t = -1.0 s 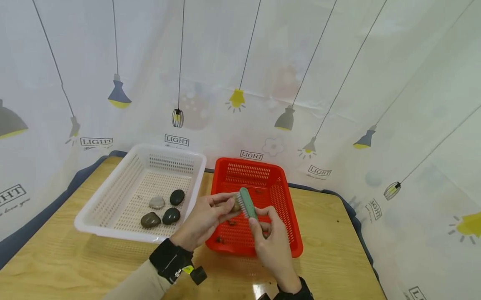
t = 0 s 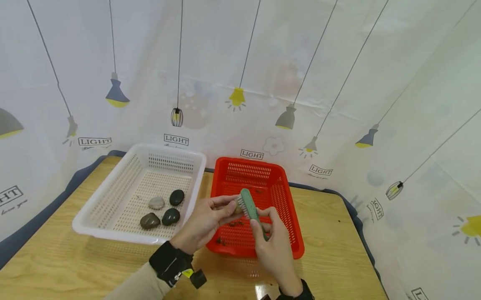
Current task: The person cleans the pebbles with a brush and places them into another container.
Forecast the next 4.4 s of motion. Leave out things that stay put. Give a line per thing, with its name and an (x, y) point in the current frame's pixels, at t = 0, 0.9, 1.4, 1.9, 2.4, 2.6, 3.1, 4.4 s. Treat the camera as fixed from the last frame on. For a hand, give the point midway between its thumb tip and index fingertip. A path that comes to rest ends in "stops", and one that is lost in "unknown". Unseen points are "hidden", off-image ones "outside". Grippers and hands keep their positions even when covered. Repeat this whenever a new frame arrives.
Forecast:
green scrub brush: (250, 208) (248, 208) (247, 209) (246, 209) (248, 209) (254, 207) (268, 202) (272, 204)
olive-brown pebble: (238, 208) (236, 208) (235, 209) (235, 209) (236, 209) (241, 209) (240, 203) (180, 198)
left hand: (239, 197) (240, 197) (240, 197) (240, 196) (242, 198) (243, 199) (244, 200) (209, 194)
right hand: (250, 214) (249, 214) (248, 215) (248, 216) (250, 216) (255, 212) (268, 206) (273, 208)

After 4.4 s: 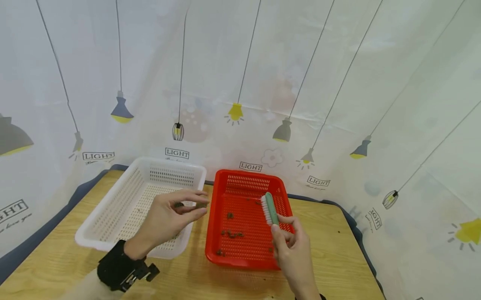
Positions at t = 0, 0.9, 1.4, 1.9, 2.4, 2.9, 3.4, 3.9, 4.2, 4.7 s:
green scrub brush: (271, 212) (282, 214) (278, 212) (276, 214) (276, 216) (274, 216) (273, 211) (270, 206) (265, 205) hidden
olive-brown pebble: (180, 207) (148, 190) (152, 189) (147, 205) (145, 210) stops
left hand: (209, 204) (162, 190) (162, 191) (158, 201) (157, 203) (164, 198) (171, 196) (177, 199) (179, 203) unknown
right hand: (272, 217) (282, 218) (279, 216) (279, 218) (278, 219) (275, 218) (275, 211) (272, 207) (268, 209) unknown

